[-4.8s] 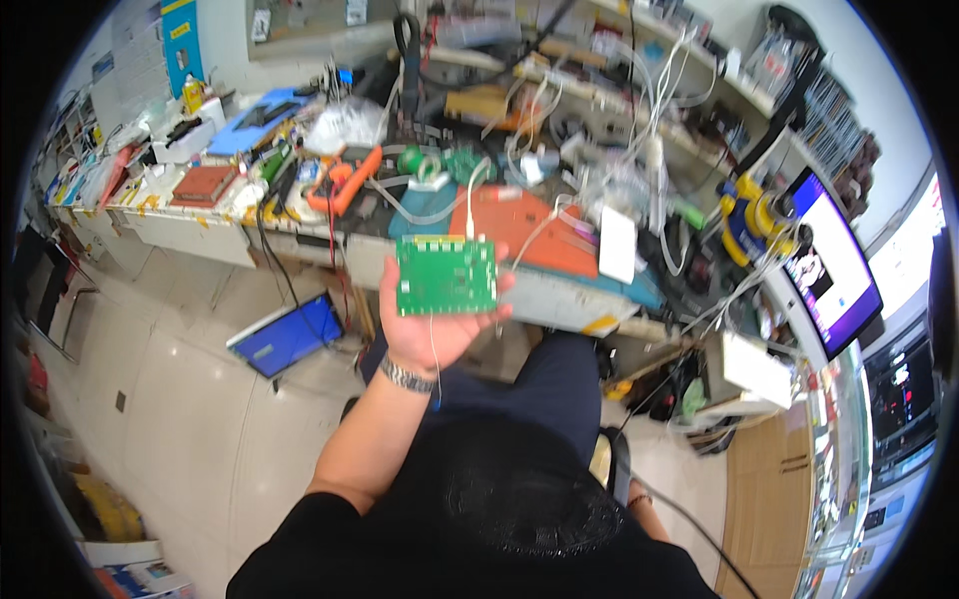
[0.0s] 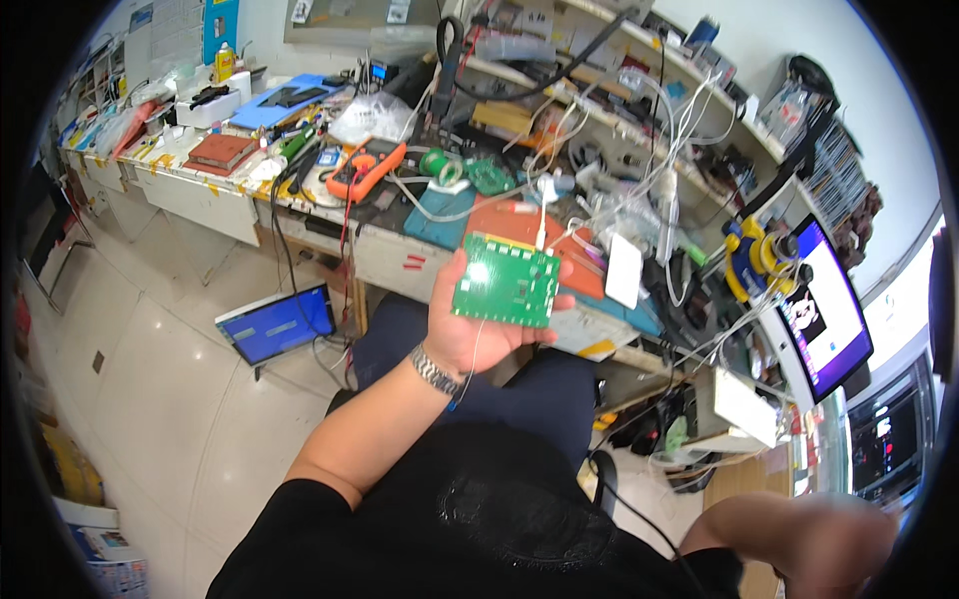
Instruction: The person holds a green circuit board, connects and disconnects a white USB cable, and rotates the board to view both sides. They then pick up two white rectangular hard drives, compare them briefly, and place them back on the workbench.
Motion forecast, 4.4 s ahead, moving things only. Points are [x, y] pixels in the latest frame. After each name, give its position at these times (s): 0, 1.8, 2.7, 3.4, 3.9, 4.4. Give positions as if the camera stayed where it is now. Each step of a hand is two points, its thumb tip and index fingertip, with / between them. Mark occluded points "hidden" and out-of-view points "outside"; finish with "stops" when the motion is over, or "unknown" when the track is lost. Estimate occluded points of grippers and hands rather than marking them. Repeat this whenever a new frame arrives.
green circuit board: [506, 280] [526, 303] stops
white USB cable: [542, 207] [567, 230] [568, 226] [577, 234] [569, 230] [567, 227]
left hand: [451, 244]/[547, 248] [476, 263]/[567, 274] [468, 264]/[559, 260] [465, 269]/[562, 259] [443, 259]/[558, 260] [447, 263]/[554, 259]
right hand: [845, 532]/[869, 496] [529, 392]/[546, 354] [538, 351]/[569, 266] [536, 359]/[574, 278] [542, 370]/[578, 298] [547, 366]/[577, 305]

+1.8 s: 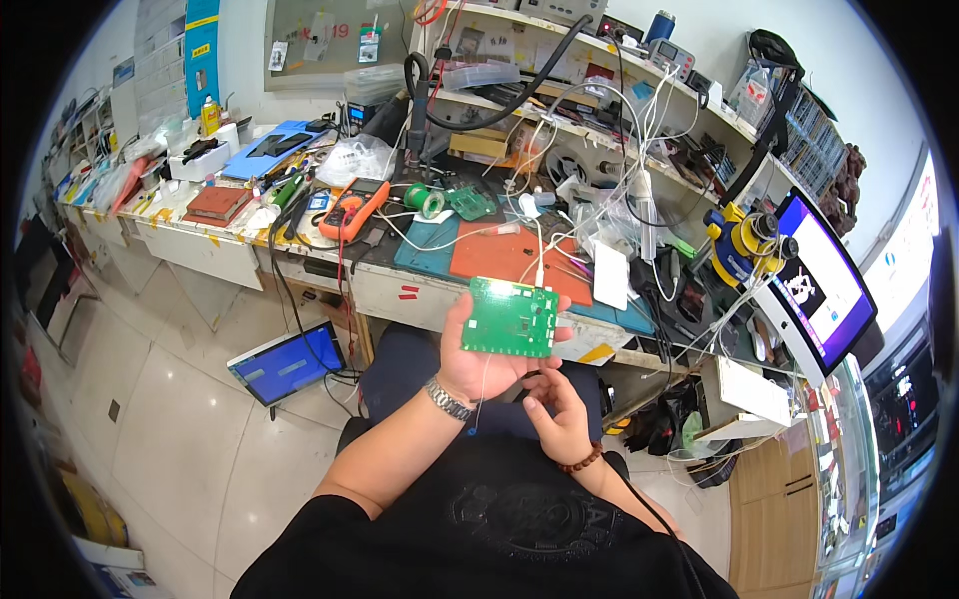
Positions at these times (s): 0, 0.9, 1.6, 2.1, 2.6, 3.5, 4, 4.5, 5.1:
green circuit board: [509, 317] [506, 315] [506, 324] [504, 319] [502, 319] [536, 325] [558, 328] [561, 333] [564, 340]
left hand: [458, 286]/[546, 285] [449, 287]/[536, 274] [447, 292]/[538, 272] [428, 286]/[535, 274] [431, 289]/[532, 273] [550, 348]/[526, 284] [521, 328]/[521, 278] [525, 332]/[524, 277] [525, 339]/[525, 281]
right hand: [528, 402]/[541, 364] [527, 361]/[543, 277] [526, 368]/[548, 288] [532, 377]/[554, 306] [536, 373]/[554, 312] [528, 382]/[557, 306] [579, 361]/[601, 304] [589, 371]/[611, 307] [593, 380]/[622, 311]

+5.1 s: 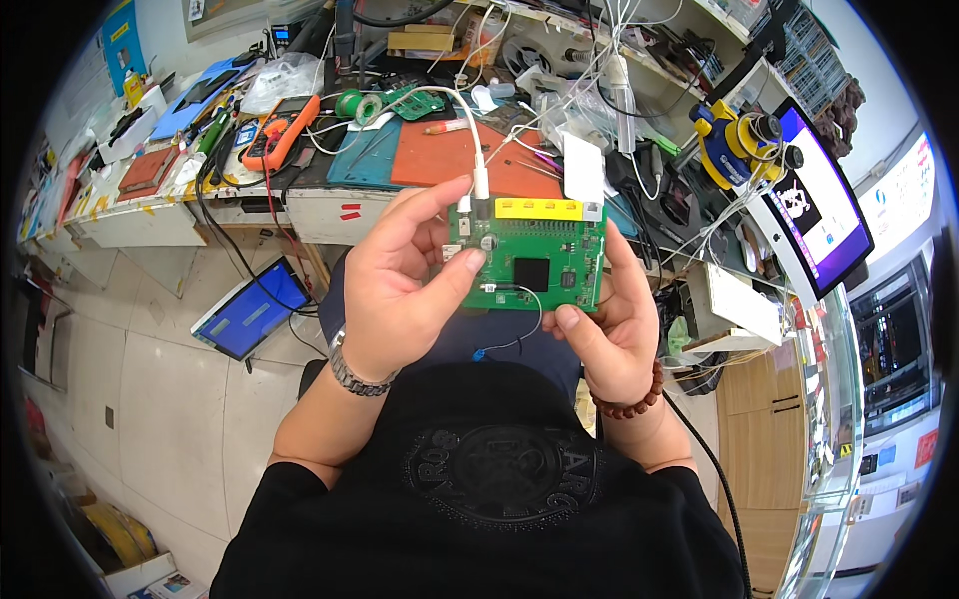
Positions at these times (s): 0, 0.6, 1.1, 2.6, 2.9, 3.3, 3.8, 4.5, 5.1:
green circuit board: [526, 255] [526, 259] [522, 254] [518, 263] [519, 270] [528, 254] [486, 261] [410, 225] [411, 238]
white USB cable: [474, 132] [474, 135] [467, 151] [434, 181] [436, 177] [446, 171] [464, 132] [447, 117] [450, 110]
left hand: [473, 257]/[466, 181] [472, 254]/[471, 184] [448, 226]/[472, 190] [433, 213]/[475, 219] [431, 219]/[472, 220] [449, 228]/[479, 216] [447, 234]/[496, 189] [321, 201]/[444, 145] [305, 213]/[463, 150]
right hand: [566, 306]/[600, 214] [562, 333]/[605, 207] [561, 315]/[585, 213] [554, 306]/[578, 249] [551, 316]/[581, 257] [560, 294]/[589, 227] [480, 318]/[490, 192] outside outside

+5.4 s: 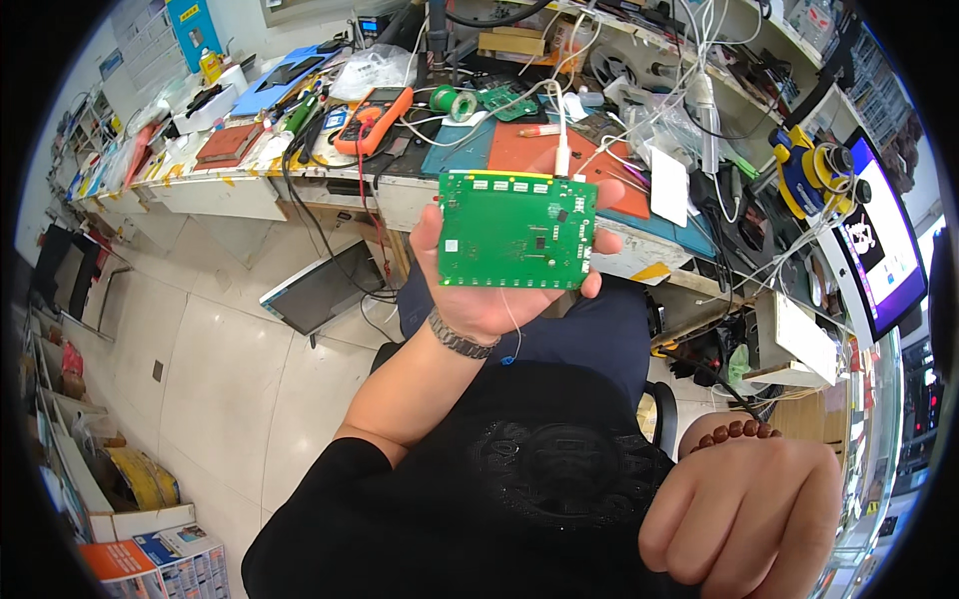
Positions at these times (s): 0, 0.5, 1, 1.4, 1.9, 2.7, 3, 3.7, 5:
green circuit board: [517, 231] [510, 230] [513, 230] [499, 222] [487, 213] [505, 220] [516, 222] [527, 231] [602, 228]
white USB cable: [562, 114] [552, 110] [560, 119] [543, 115] [531, 103] [551, 123] [561, 124] [576, 133] hidden
left hand: [413, 194]/[565, 150] [402, 196]/[558, 142] [414, 200]/[553, 149] [400, 200]/[536, 142] [389, 195]/[524, 133] [419, 196]/[540, 149] [432, 196]/[553, 157] [451, 198]/[566, 168] [614, 201]/[617, 198]
right hand: outside [752, 436]/[721, 439] [607, 326]/[624, 322] [580, 317]/[590, 303] [603, 272]/[597, 273] [650, 330]/[652, 321] [598, 347]/[596, 340] [597, 347]/[595, 341] [626, 425]/[623, 402]

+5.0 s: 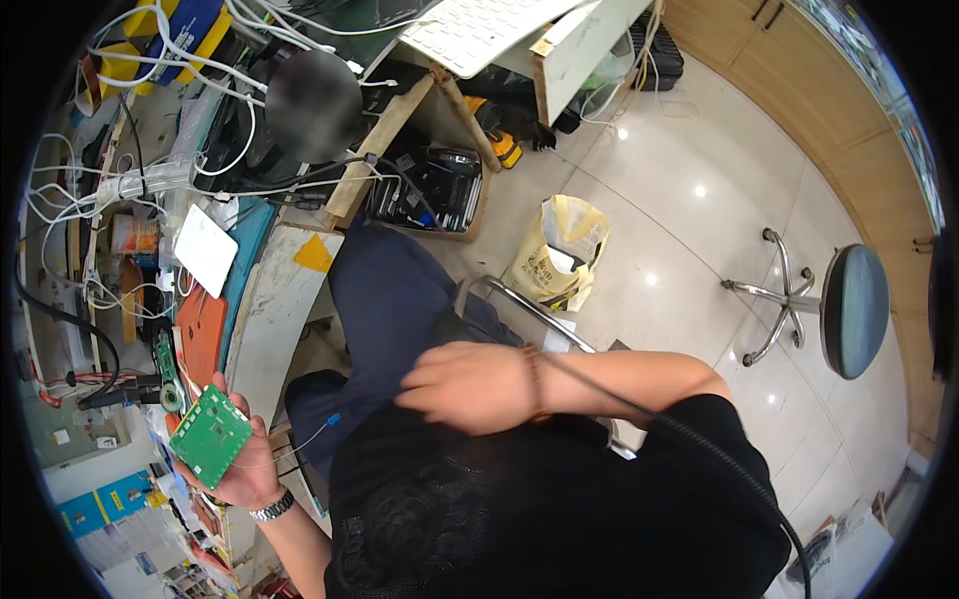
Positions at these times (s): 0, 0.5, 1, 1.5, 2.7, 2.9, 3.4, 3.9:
green circuit board: [210, 434] [208, 416] [196, 402] [196, 427] [204, 439] [192, 437] [176, 438] [179, 405]
white USB cable: hidden hidden hidden hidden hidden hidden [139, 415] [135, 385]
white box-shaped device with printed label: hidden hidden hidden hidden [568, 312] [590, 236] [392, 185] [260, 288]
white box-shaped device with vent holes: hidden hidden hidden hidden hidden hidden [395, 115] [236, 321]
yellow plastic bag: [559, 255] [559, 252] [557, 272] [599, 293] [564, 270] [564, 270] [564, 270] hidden
left hand: [181, 463]/[194, 385] [174, 436]/[196, 370] [160, 418]/[187, 357] [166, 450]/[182, 378] [176, 466]/[185, 402] [169, 467]/[178, 400] [165, 465]/[153, 417] [164, 427]/[160, 385]
right hand: [442, 415]/[416, 402] [567, 243]/[566, 242] [549, 276]/[555, 266] [581, 286]/[586, 277] [579, 330]/[584, 294] [597, 263]/[616, 220] [424, 224]/[427, 131] [256, 297]/[255, 266]

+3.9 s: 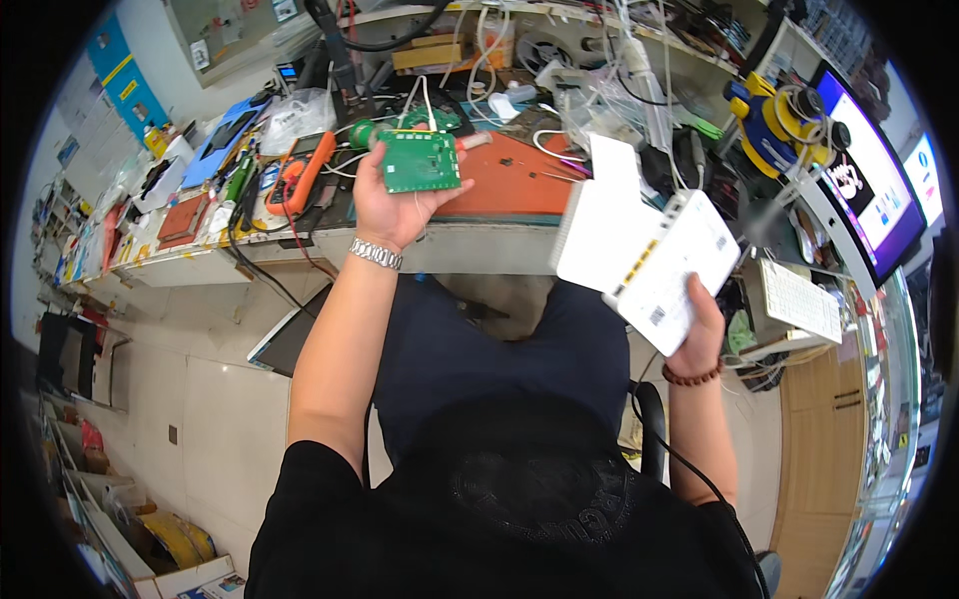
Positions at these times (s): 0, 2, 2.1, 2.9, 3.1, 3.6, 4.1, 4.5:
green circuit board: [418, 160] [459, 172] stops
white box-shaped device with printed label: [674, 271] [586, 306] [580, 311] [600, 327] [597, 331] [590, 337] [590, 318] [568, 279]
white box-shaped device with vent holes: [604, 238] [503, 298] [499, 305] [393, 293] [393, 290] [386, 287] [393, 286] [452, 306]
left hand: [380, 143]/[429, 127] [488, 349]/[464, 260] [490, 356]/[473, 270] [376, 339]/[404, 262] [379, 345]/[404, 263] [378, 342]/[402, 252] [381, 338]/[400, 262] [444, 338]/[461, 286]
right hand: [692, 281]/[670, 253] [595, 316]/[577, 281] [588, 322]/[569, 285] [605, 344]/[602, 301] [598, 348]/[596, 306] [590, 355]/[591, 314] [592, 335]/[596, 286] [597, 284]/[582, 242]

